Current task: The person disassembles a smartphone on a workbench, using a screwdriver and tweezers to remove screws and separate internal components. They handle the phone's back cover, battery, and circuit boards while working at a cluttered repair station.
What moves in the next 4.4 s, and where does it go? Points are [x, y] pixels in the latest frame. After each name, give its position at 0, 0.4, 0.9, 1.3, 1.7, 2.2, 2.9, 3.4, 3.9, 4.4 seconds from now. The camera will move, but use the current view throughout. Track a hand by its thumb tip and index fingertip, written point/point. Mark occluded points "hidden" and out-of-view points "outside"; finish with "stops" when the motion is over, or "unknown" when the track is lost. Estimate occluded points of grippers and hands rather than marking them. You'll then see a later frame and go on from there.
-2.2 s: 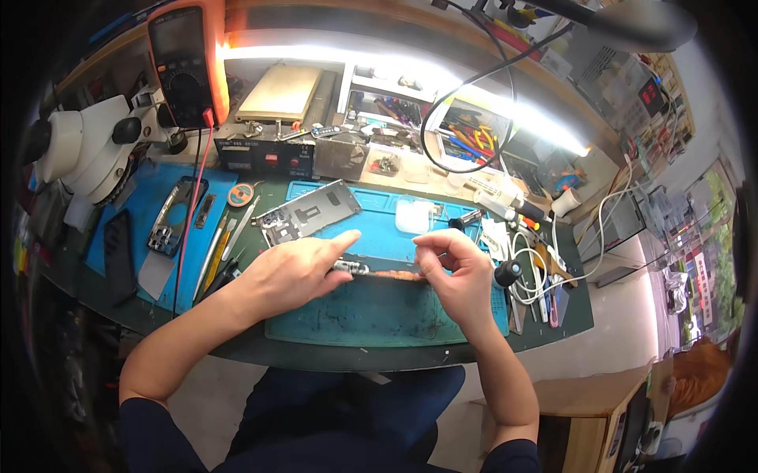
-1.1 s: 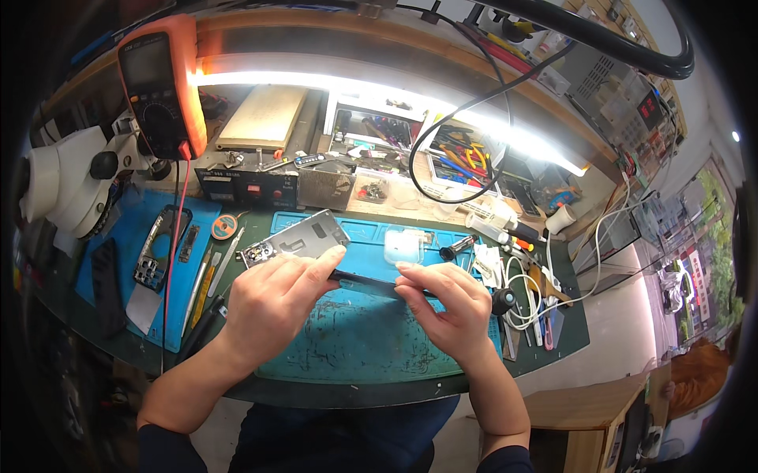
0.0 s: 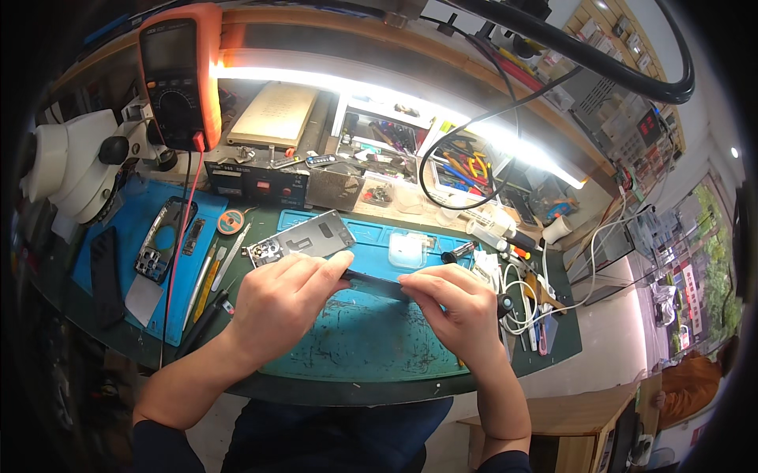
opened smartphone with exposed battery: [374, 283] [374, 283] [369, 280] [369, 280] [367, 280] [356, 294] [352, 305] [350, 305] [354, 304] [354, 297]
left hand: [336, 287]/[346, 253] [338, 283]/[348, 252] [337, 283]/[342, 249] [337, 280]/[340, 249] [331, 279]/[342, 247] [308, 295]/[312, 269] [330, 318]/[348, 300] [327, 318]/[347, 299] [328, 315]/[349, 300] [337, 293]/[347, 278]
right hand: [408, 291]/[404, 279] [407, 290]/[403, 278] [405, 286]/[399, 272] [402, 283]/[399, 265] [400, 285]/[397, 271] [381, 302]/[385, 286] [372, 320]/[366, 303] [378, 324]/[362, 304] [369, 316]/[373, 303] [373, 298]/[373, 280]

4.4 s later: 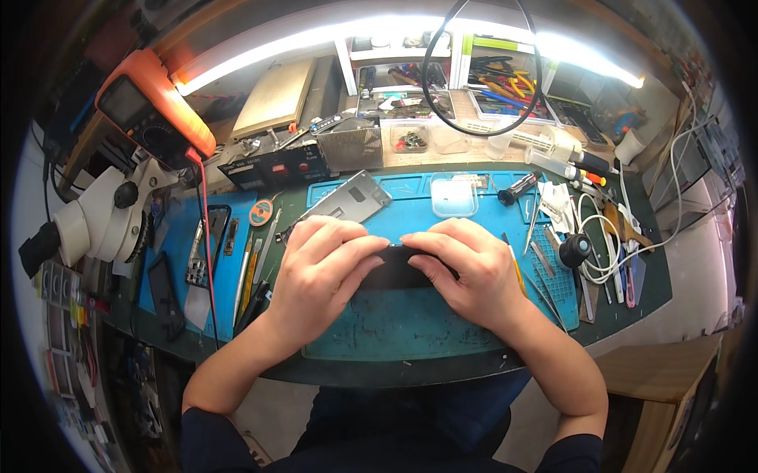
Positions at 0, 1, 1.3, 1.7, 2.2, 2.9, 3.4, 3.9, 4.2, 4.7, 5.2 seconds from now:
opened smartphone with exposed battery: [391, 265] [384, 268] [383, 269] [399, 304] [408, 316] stops
left hand: [374, 263]/[379, 244] [373, 265]/[377, 245] [369, 269]/[376, 244] [368, 332]/[343, 256] [399, 355]/[391, 281] [396, 369]/[391, 290] [397, 365]/[393, 289] [397, 368]/[394, 289] [398, 364]/[391, 289] stops
right hand: [416, 261]/[409, 242] [421, 262]/[403, 240] [418, 264]/[408, 245] [436, 316]/[432, 311] [444, 341]/[428, 330] [445, 353]/[433, 341] [451, 351]/[435, 341] stops

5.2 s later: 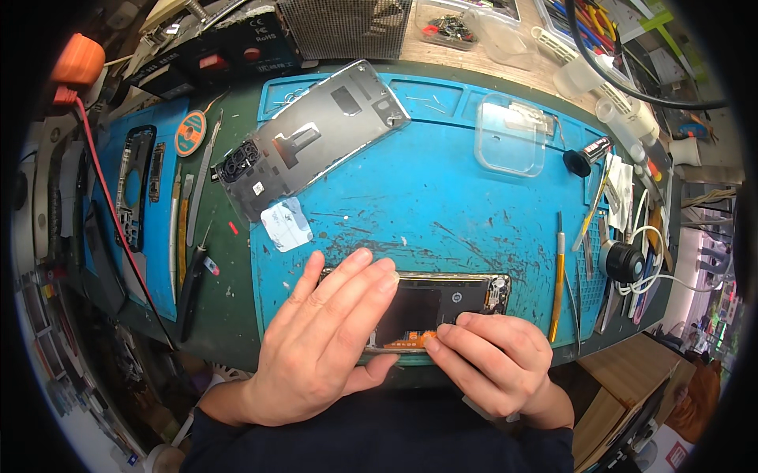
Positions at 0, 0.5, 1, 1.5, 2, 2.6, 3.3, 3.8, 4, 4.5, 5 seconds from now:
silver tweezers with yellow label: [590, 210] [590, 210] [590, 210] [590, 210] [590, 210] [590, 210] [590, 210] [590, 210] [590, 210] [614, 210] [642, 211]
right hand: [450, 351]/[434, 340] [451, 351]/[435, 340] [451, 351]/[435, 340] [450, 352]/[432, 338] [531, 304]/[546, 280] [516, 138]/[528, 136] [489, 127]/[501, 125] [570, 296]/[583, 279] [564, 309]/[574, 287] [605, 218]/[612, 213] [625, 217]/[621, 194]

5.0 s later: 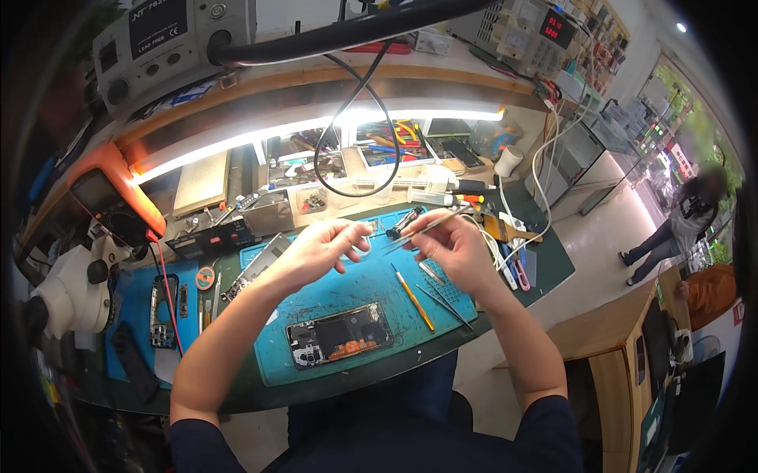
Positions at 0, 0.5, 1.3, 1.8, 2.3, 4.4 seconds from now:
silver tweezers with yellow label: [424, 228] [388, 299] [384, 235] [381, 235] [390, 239] [361, 239]
left hand: [359, 225]/[371, 235] [347, 315]/[339, 331] [267, 310]/[274, 297] [265, 306]/[270, 290] [330, 284]/[327, 269] [298, 272]/[301, 276]
right hand: [412, 238]/[408, 230] [381, 301]/[367, 299] [363, 244]/[360, 236] [362, 243]/[359, 237] [365, 253]/[361, 249] [340, 250]/[337, 244]

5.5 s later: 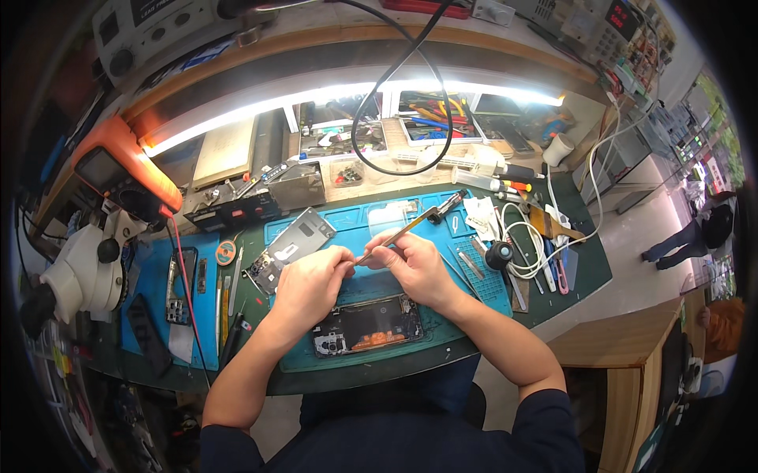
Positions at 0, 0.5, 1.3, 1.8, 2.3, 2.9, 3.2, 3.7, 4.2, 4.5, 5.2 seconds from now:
silver tweezers with yellow label: [396, 235] [401, 231] [420, 330] [424, 336] [425, 340] [423, 344] [422, 345] [425, 342] [427, 318] [424, 323] [434, 338]
left hand: [347, 265]/[349, 261] [342, 259]/[346, 256] [357, 359]/[337, 303] [356, 359]/[346, 302] [366, 359]/[355, 308] [364, 363]/[353, 310] [363, 365]/[354, 311] [363, 365]/[357, 312] [373, 356]/[355, 329] [367, 346]/[360, 335] [370, 356]/[364, 345]
right hand: [374, 248]/[367, 247] [378, 246]/[371, 245] [386, 344]/[384, 336] [387, 350]/[387, 342] [385, 354]/[386, 346] [382, 358]/[384, 347] [380, 358]/[384, 348] [383, 359]/[383, 346] [408, 332]/[402, 324] [404, 336]/[398, 328] [395, 355]/[393, 342]

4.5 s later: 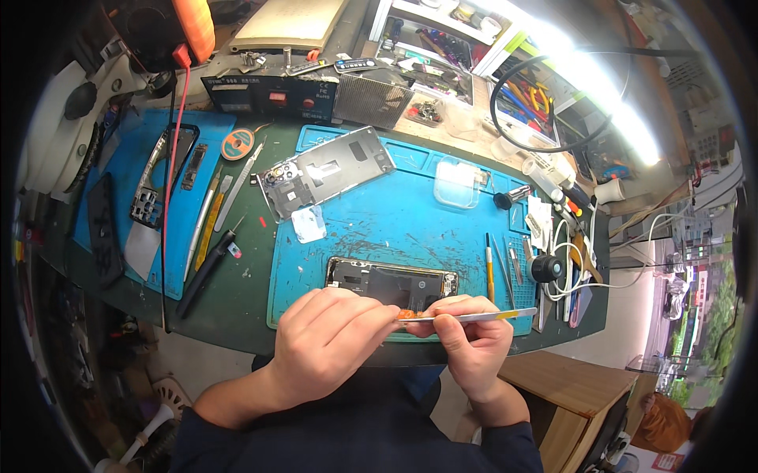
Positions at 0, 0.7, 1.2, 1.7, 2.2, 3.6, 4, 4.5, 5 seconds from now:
silver tweezers with yellow label: [467, 317] [475, 338] [474, 337] [477, 304] [467, 339] [457, 357] [456, 358] [453, 360] [448, 358]
left hand: [388, 321]/[392, 309] [388, 334]/[388, 321] [386, 333]/[386, 320] [348, 308]/[349, 293] [369, 342]/[386, 280] [371, 335]/[385, 277] [371, 332]/[385, 279] [370, 335]/[382, 278] [361, 339]/[379, 277]
right hand: [437, 323]/[435, 312] [421, 344]/[427, 328] [418, 339]/[425, 325] [435, 308]/[433, 302] [408, 339]/[418, 328] [397, 349]/[402, 335] stops

